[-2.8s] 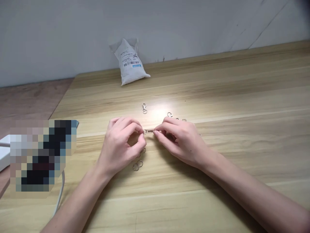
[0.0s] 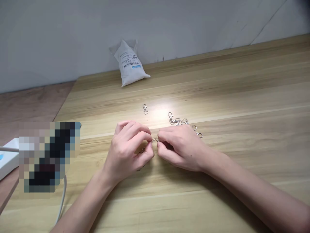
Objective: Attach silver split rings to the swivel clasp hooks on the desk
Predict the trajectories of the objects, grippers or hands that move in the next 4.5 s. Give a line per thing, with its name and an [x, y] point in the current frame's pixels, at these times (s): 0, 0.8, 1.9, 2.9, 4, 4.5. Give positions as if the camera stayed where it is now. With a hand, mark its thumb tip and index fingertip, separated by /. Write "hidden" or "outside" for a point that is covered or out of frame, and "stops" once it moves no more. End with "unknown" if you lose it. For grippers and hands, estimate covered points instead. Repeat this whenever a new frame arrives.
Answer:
silver split ring: [153, 140] [152, 138] [149, 134] [149, 135] [143, 127] [143, 127]
silver swivel clasp hook: [156, 140] [155, 137] [154, 133] [153, 136] [150, 123] [150, 123]
left hand: [148, 140]/[151, 144] [148, 139]/[150, 144] [145, 136]/[147, 139] [146, 136]/[147, 139] [128, 148]/[130, 146] [130, 155]/[130, 157]
right hand: [161, 144]/[172, 149] [156, 141]/[164, 147] [155, 139]/[165, 149] [153, 138]/[158, 144] [172, 120]/[175, 127] [171, 120]/[173, 126]

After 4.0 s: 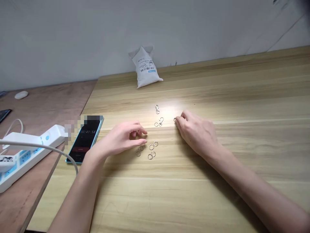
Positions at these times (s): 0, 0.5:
left hand: [144, 140]/[145, 138] [145, 145]/[145, 147]

